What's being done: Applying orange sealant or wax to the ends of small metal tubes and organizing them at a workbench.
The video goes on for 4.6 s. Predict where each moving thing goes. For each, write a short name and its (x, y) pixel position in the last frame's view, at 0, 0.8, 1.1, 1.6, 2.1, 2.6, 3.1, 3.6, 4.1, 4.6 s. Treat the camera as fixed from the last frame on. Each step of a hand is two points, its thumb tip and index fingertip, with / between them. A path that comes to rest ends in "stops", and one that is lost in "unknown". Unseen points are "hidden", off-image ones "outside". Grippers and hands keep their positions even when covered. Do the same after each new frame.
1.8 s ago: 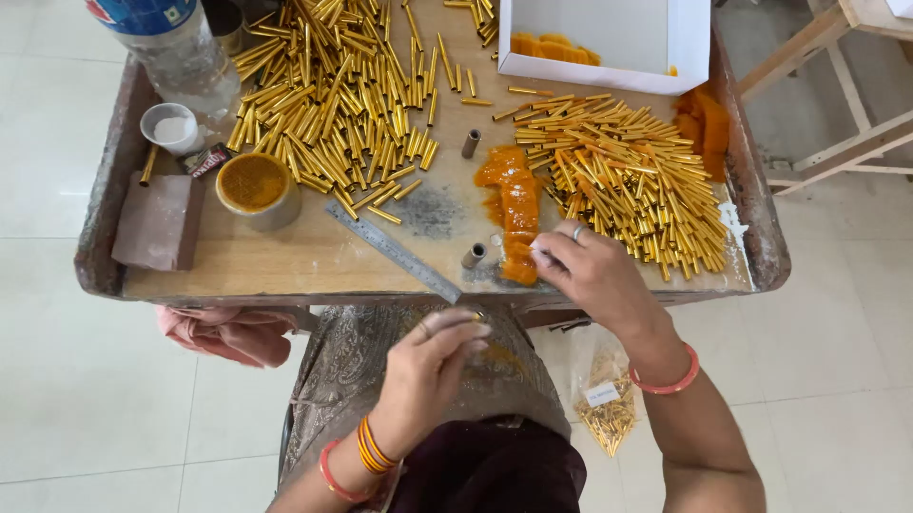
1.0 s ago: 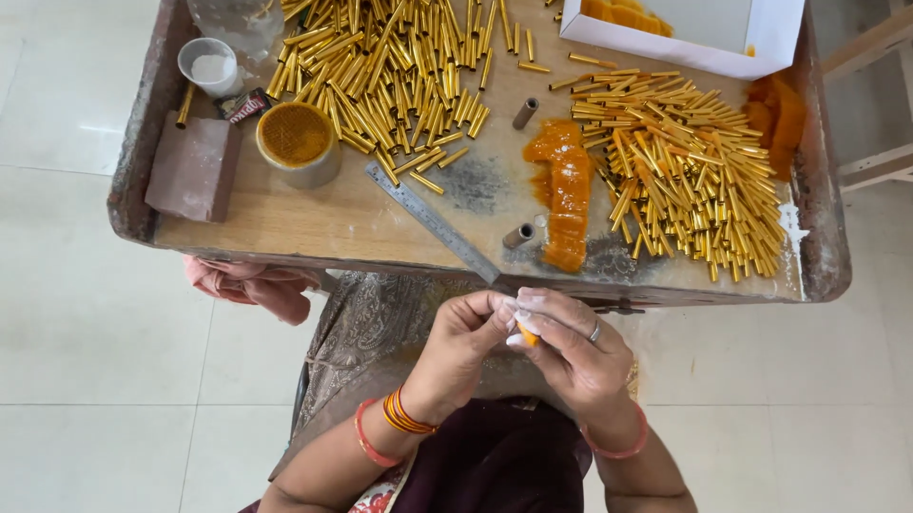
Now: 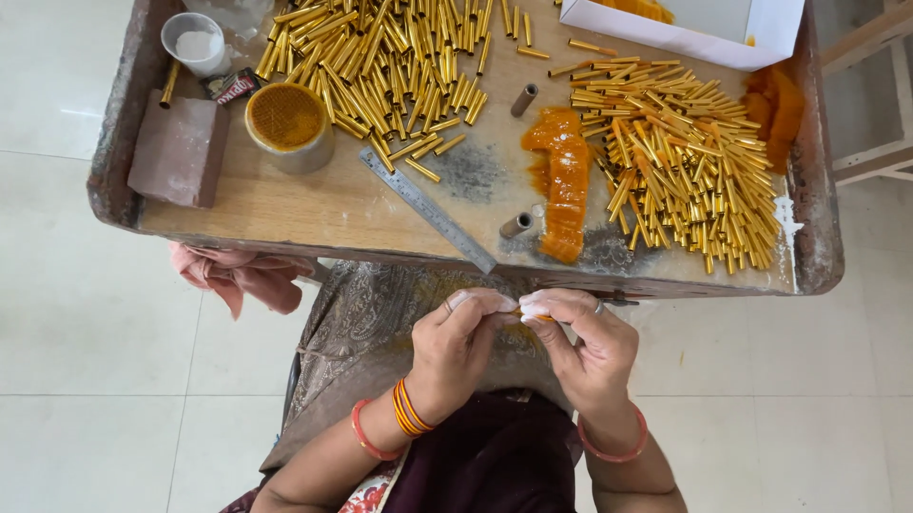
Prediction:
gold metal tube: (514, 312) (548, 292) (561, 284) (567, 300) (575, 255) (558, 237) (542, 220) (544, 220) (534, 226) (530, 223)
gold metal tube: (422, 170) (422, 170) (422, 170) (422, 170) (422, 170) (453, 184) (485, 199) (485, 198) (473, 204) (473, 204)
small orange wax strip: (539, 316) (539, 299) (538, 292) (541, 307) (550, 254) hidden hidden hidden hidden hidden
left hand: (499, 313)/(503, 304) (478, 303)/(481, 290) (521, 319)/(510, 286) (533, 321)/(527, 308) (510, 306)/(511, 297) (434, 192)/(448, 166) (477, 205)/(479, 189) (475, 201)/(477, 187) (511, 316)/(536, 329) (512, 317)/(542, 332)
right hand: (528, 316)/(535, 303) (540, 252)/(548, 243) (571, 278)/(571, 270) (580, 296)/(578, 288) (583, 258)/(592, 245) (524, 235)/(556, 195) (518, 227)/(539, 204) (519, 233)/(541, 209) (510, 241)/(532, 217) (524, 239)/(543, 202)

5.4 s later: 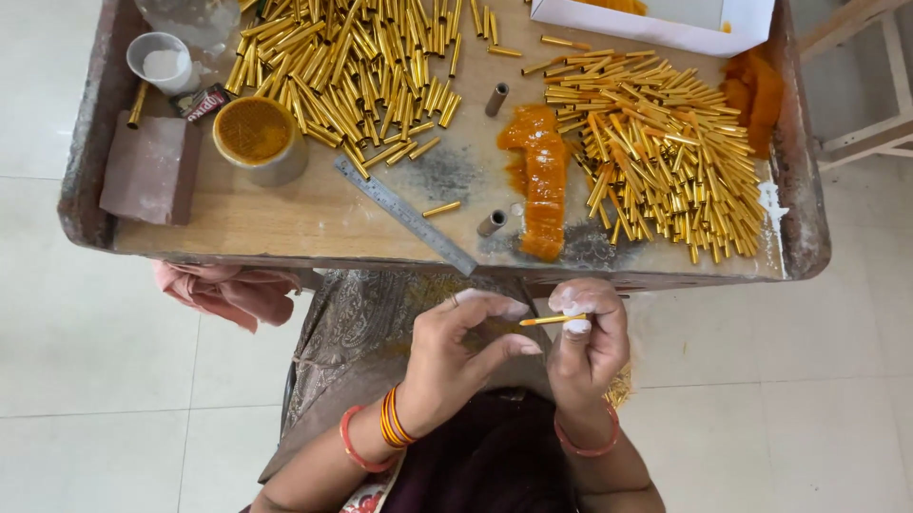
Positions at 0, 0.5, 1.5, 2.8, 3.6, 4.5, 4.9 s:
gold metal tube: (565, 318) (552, 321) (507, 315) (500, 311) (503, 289) (497, 289) (496, 287)
small orange wax strip: (532, 322) (515, 319) (489, 304) (481, 302) (484, 276) (481, 279) (482, 290)
left hand: (530, 340)/(516, 304) (517, 342)/(506, 292) (465, 289)/(474, 283) (458, 291)/(463, 272) (450, 291)/(437, 254) (452, 296)/(469, 263) (450, 301)/(480, 269)
right hand: (574, 314)/(572, 306) (567, 326)/(571, 315) (511, 325)/(508, 308) (500, 314)/(499, 301) (504, 299)/(505, 278) (496, 301)/(493, 277) (497, 297)/(496, 277)

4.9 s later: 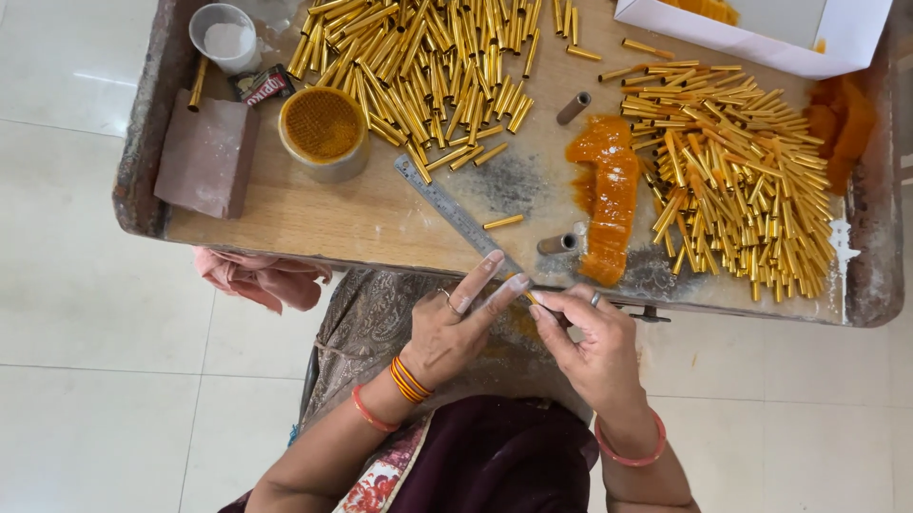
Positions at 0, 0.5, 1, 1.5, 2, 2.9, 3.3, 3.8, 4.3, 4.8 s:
gold metal tube: (536, 302) (532, 334) (551, 348) hidden hidden hidden hidden hidden hidden hidden
gold metal tube: (502, 221) (502, 221) (502, 221) (509, 215) (581, 325) (593, 318) (590, 321) (536, 285) (548, 321) (550, 317)
small orange wax strip: (521, 303) (520, 318) (539, 334) hidden hidden hidden hidden hidden hidden hidden
small orange wax strip: hidden hidden hidden hidden (606, 269) (605, 268) (602, 271) (583, 313) (561, 358) (582, 347)
left hand: (482, 308)/(521, 281) (494, 321)/(498, 293) (524, 321)/(534, 314) (513, 221)/(511, 205) (573, 335)/(591, 291) (589, 329)/(600, 281) (585, 331)/(596, 280) (539, 329)/(545, 296) (543, 334)/(545, 333) (544, 338)/(551, 328)
right hand: (536, 313)/(537, 292) (534, 349)/(540, 329) (551, 363)/(557, 339) (758, 187)/(771, 175) (631, 264)/(639, 245) (625, 257)/(633, 245) (623, 257)/(631, 245) (620, 287)/(630, 273) (573, 384)/(579, 329) (581, 344)/(587, 338)

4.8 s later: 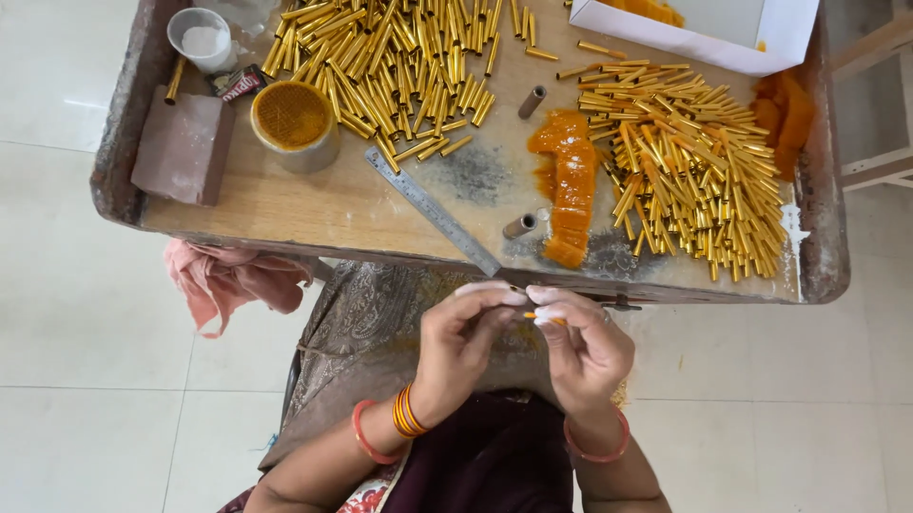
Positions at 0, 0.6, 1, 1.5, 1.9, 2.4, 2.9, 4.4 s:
gold metal tube: (512, 291) (516, 311) (510, 309) (501, 301) (528, 296) (565, 289) (537, 294) (521, 313)
small orange wax strip: (544, 318) (550, 315) (534, 315) (535, 309) (536, 305) (536, 299) hidden hidden
left hand: (508, 311)/(514, 301) (502, 316)/(504, 302) (501, 312)/(502, 300) (497, 303)/(492, 293) (485, 304)/(488, 286) (534, 328)/(522, 289) (523, 309)/(528, 279) (516, 315)/(516, 274)
right hand: (543, 316)/(548, 310) (547, 314)/(548, 304) (522, 315)/(531, 302) (529, 312)/(534, 289) (549, 252)/(552, 246) (573, 285)/(570, 284) (556, 296)/(556, 279) (536, 332)/(538, 319)

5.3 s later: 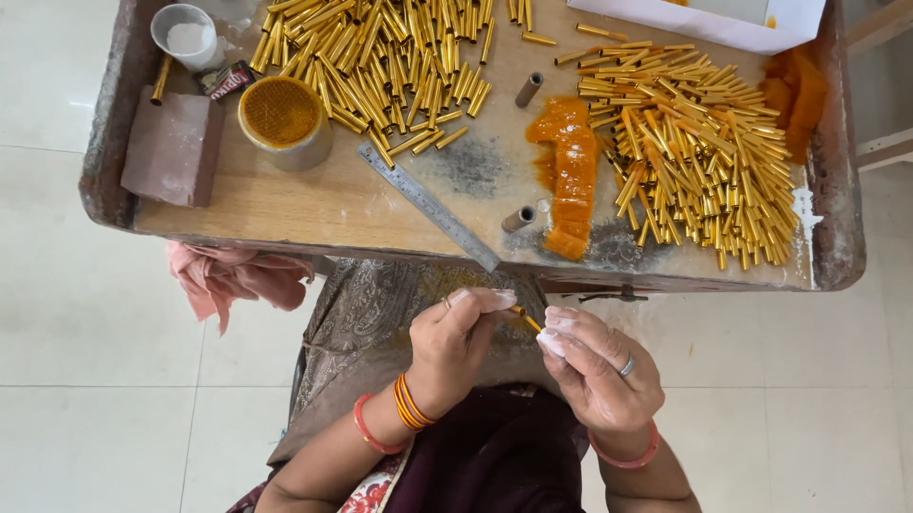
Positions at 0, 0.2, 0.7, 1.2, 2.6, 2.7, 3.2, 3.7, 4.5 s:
gold metal tube: (515, 309) (514, 310) (520, 314) (499, 293) (548, 287) (572, 258) (538, 207) stops
gold metal tube: (451, 138) (451, 138) (451, 138) (451, 138) (451, 138) (451, 138) (451, 138) (472, 156) (468, 194)
small orange wax strip: (534, 325) (531, 321) hidden hidden (524, 293) (547, 259) hidden hidden hidden
left hand: (489, 310)/(504, 298) (492, 309)/(504, 298) (488, 316)/(507, 304) (488, 295)/(480, 286) (515, 312)/(504, 290) (506, 306)/(504, 297) (479, 218)/(470, 186) (466, 154)/(454, 137) (482, 251)/(475, 247)
right hand: (542, 343)/(558, 334) (539, 337)/(555, 328) (545, 315)/(535, 296) (511, 305)/(525, 270) (560, 289)/(565, 278) (579, 264)/(590, 247) (519, 228)/(548, 186) (521, 220)/(542, 196) (514, 225)/(537, 200)

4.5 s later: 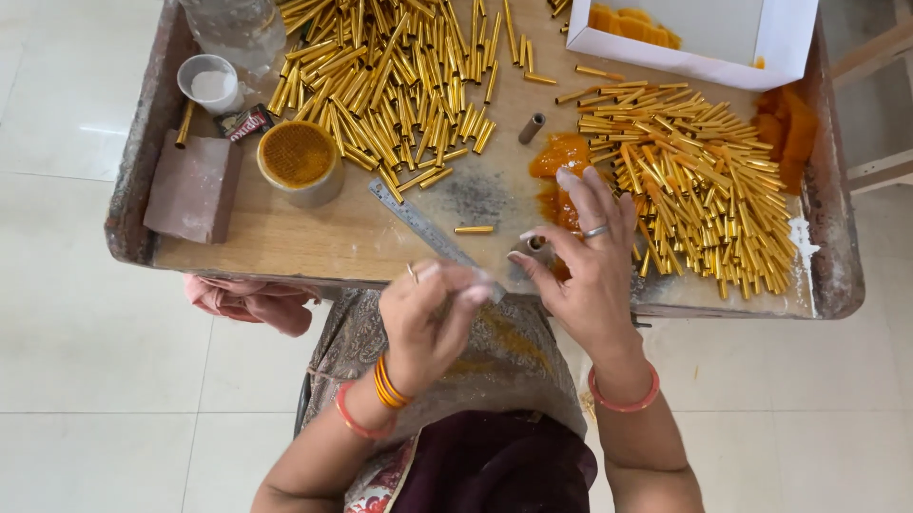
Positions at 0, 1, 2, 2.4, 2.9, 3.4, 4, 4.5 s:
gold metal tube: (536, 242) (563, 346) (519, 348) (519, 352) (513, 332) (518, 317) (512, 312) (512, 312)
small orange wax strip: hidden (529, 351) (506, 333) (503, 327) (500, 320) (499, 304) (492, 298) (492, 297)
left hand: (484, 286)/(477, 282) (524, 335)/(535, 310) (513, 348)/(519, 341) (501, 332)/(500, 328) (443, 319)/(460, 297) (467, 308)/(446, 281) (468, 313)/(445, 282) (470, 322)/(496, 294)
right hand: (514, 259)/(536, 235) (579, 347)/(574, 333) (523, 366)/(535, 352) (523, 363)/(522, 339) (519, 343)/(517, 328) (521, 326)/(523, 306) (511, 323)/(509, 300) (513, 322)/(511, 303)

